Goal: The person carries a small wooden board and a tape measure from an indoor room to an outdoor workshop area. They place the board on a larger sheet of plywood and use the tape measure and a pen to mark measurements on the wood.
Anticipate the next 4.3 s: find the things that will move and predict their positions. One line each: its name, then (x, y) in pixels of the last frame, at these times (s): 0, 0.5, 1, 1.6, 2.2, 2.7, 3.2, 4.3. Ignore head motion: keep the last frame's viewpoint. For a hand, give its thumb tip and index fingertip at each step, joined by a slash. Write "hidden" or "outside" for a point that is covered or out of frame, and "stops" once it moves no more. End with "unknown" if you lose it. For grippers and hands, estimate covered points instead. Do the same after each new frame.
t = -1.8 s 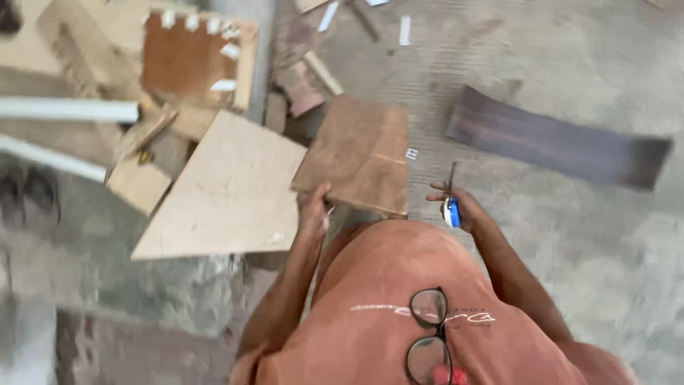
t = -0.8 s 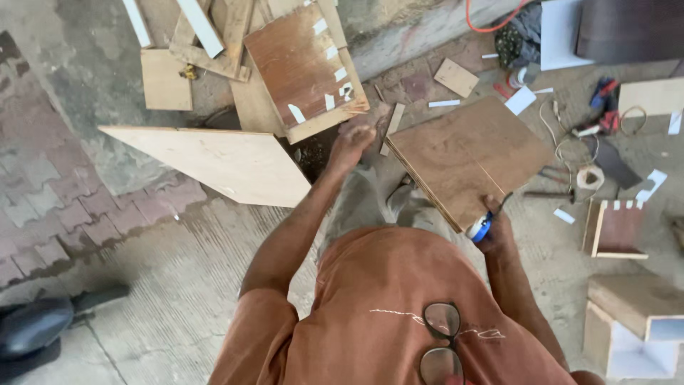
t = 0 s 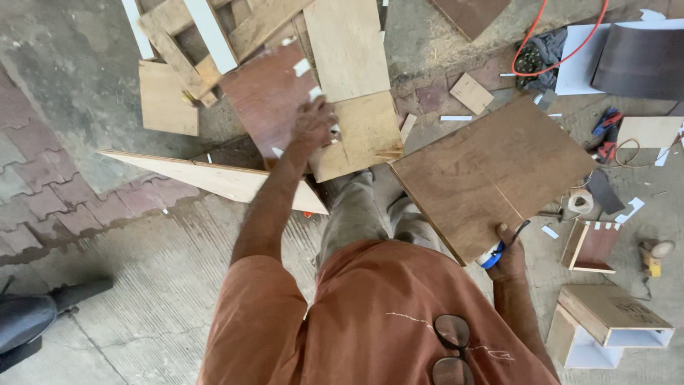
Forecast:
wide brown plywood board: (492, 176) (477, 148) (477, 154) (469, 138) (469, 123) (429, 92) (346, 82) (350, 60)
blue tape measure: (491, 257) (478, 237) (463, 244) (464, 240) (470, 244) (450, 212) (412, 173) (438, 151)
reddish-brown panel with white tape tabs: (273, 98) (244, 78) stops
pale plywood offcut: (347, 45) (340, 35) (344, 31) (329, 34) (274, 1) outside stops
left hand: (339, 140)/(337, 124) (352, 86)/(316, 65) (388, 97)/(397, 65) (351, 95)/(358, 82) (291, 70)/(301, 41) (337, 102)/(338, 102) (300, 118)/(305, 122) (329, 123)/(308, 107)
right hand: (500, 227)/(493, 211) (483, 207)/(478, 193) (466, 218)/(463, 206) (459, 213)/(457, 203) (457, 222)/(457, 216) (435, 193)/(431, 183) (384, 155)/(382, 147) (413, 130)/(418, 123)

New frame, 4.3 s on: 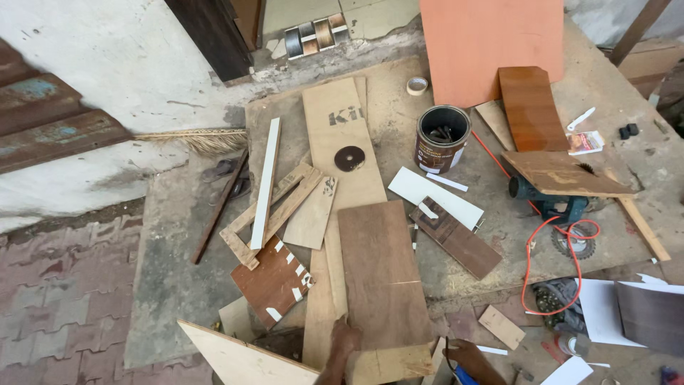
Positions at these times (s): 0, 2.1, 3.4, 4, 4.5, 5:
wide brown plywood board: (383, 276) (278, 262) stops
blue tape measure: (464, 375) outside outside outside outside outside
long orange-brown plywood strip with print: hidden hidden hidden (297, 264) (232, 276) (240, 289)
left hand: (361, 325)/(345, 309) (262, 210)/(253, 213) unknown
right hand: (437, 347)/(442, 342) outside outside outside outside outside

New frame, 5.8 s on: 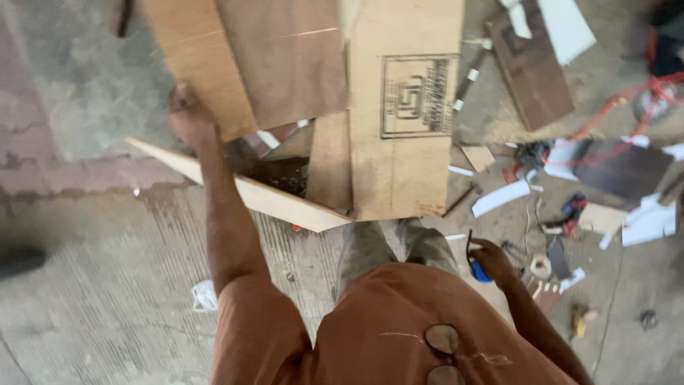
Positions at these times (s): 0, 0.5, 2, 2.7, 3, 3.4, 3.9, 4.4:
blue tape measure: (480, 271) (459, 248) (465, 230) (455, 209) (431, 236) (431, 238) (418, 223) (428, 254)
long orange-brown plywood strip with print: (201, 59) (413, 137) (410, 168) (433, 115) (423, 137) (415, 135) (435, 128) (451, 112)
left hand: (182, 77)/(181, 76) (385, 167)/(384, 165) (354, 160)/(355, 145) (419, 55)/(420, 44) (416, 69)/(420, 37) (402, 140)/(394, 131) (442, 128)/(440, 113) (430, 141)/(431, 131)
right hand: (469, 250)/(466, 240) (453, 225)/(450, 214) (462, 203)/(456, 196) (458, 177)/(470, 165) (439, 205)/(443, 196) (435, 212)/(438, 201) (422, 192)/(421, 194) (428, 231)/(424, 233)

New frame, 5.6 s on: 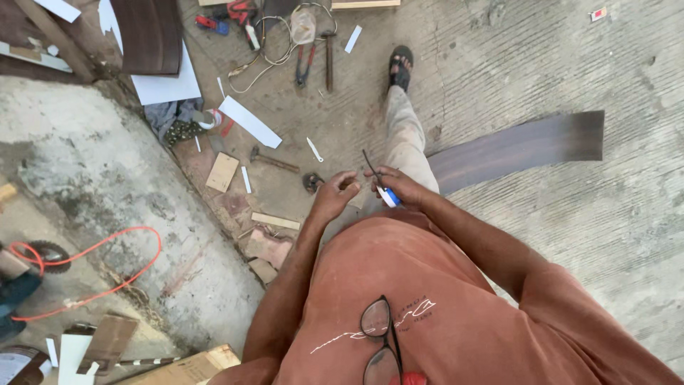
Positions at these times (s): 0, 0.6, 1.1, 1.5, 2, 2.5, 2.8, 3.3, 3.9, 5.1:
blue tape measure: (389, 197) (457, 117) (489, 128) (462, 66) (424, 35) (299, 214) (266, 250) (240, 286) (198, 336) (232, 326)
short narrow wooden plank: outside outside (389, 11) outside (319, 88) (270, 243) (243, 277) (229, 304) (191, 350) (211, 348)
left hand: (357, 184)/(353, 172) (396, 24)/(386, 29) outside outside (347, 104)/(331, 96) (281, 270)/(278, 258) (258, 301)/(257, 290) (255, 321)/(251, 312) (199, 364)/(195, 364) (230, 338)/(211, 350)
right hand: (375, 178)/(365, 173) (451, 103)/(451, 87) (480, 100)/(480, 92) (451, 42)/(446, 42) (389, 47)/(389, 54) (284, 237)/(285, 236) (257, 272)/(262, 265) (233, 307)/(240, 297) (197, 356)/(180, 347) (230, 333)/(210, 336)

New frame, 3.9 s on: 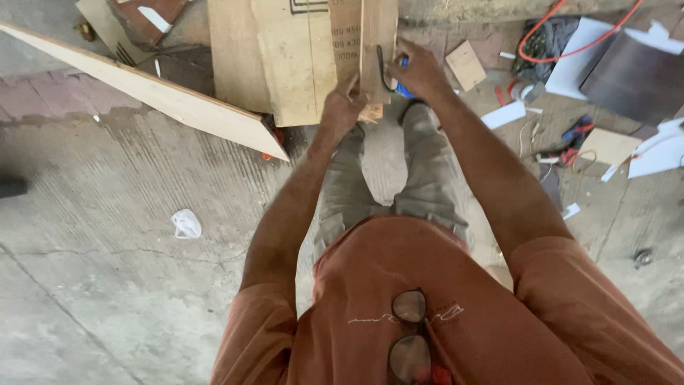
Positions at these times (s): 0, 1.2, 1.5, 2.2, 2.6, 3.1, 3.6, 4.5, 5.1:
blue tape measure: (405, 83) (383, 112) hidden hidden hidden hidden hidden (353, 125) (282, 66)
long orange-brown plywood strip with print: (344, 37) (342, 48) (341, 58) (346, 61) (345, 61) (339, 51) (339, 49) outside outside
short narrow wooden plank: (377, 45) (373, 66) (376, 73) (378, 76) (378, 75) (375, 68) (373, 65) (366, 28) (366, 28)
left hand: (378, 82)/(363, 53) (356, 98)/(351, 63) (353, 105)/(353, 63) (357, 100)/(361, 62) (355, 100)/(358, 61) (348, 104)/(350, 69) (351, 104)/(350, 67) (351, 122)/(349, 105) (270, 68)/(249, 46)
right hand: (378, 67)/(389, 27) (371, 109)/(381, 81) (379, 104)/(382, 80) (382, 101)/(384, 82) (383, 101)/(384, 82) (377, 98)/(377, 83) (374, 102)/(378, 81) (365, 116)/(365, 100) (414, 189)/(415, 189)

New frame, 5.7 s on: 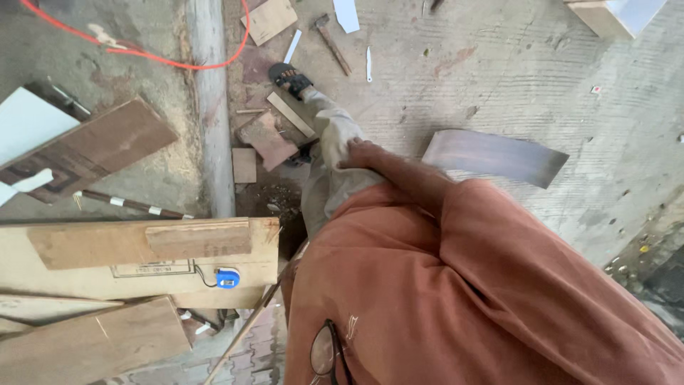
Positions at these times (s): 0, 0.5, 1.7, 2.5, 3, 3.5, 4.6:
short narrow wooden plank: (198, 237) (198, 237) (198, 237) (198, 237) (198, 237) (198, 237) (219, 230)
white laminated board with brown back: (30, 123) (30, 123) (25, 119) (57, 163) (120, 109) hidden hidden
dark green pen: hidden hidden hidden (45, 118) (135, 137) (207, 151) (220, 238)
left hand: (302, 253)/(302, 250) (304, 231)/(305, 230) (332, 219)/(329, 215) (337, 222)/(336, 219) (331, 213)/(329, 209) (292, 223)/(285, 222) (220, 234)/(213, 234)
right hand: (329, 169)/(345, 139) (341, 178)/(330, 170) (108, 122)/(19, 72) (119, 168)/(82, 149) unknown

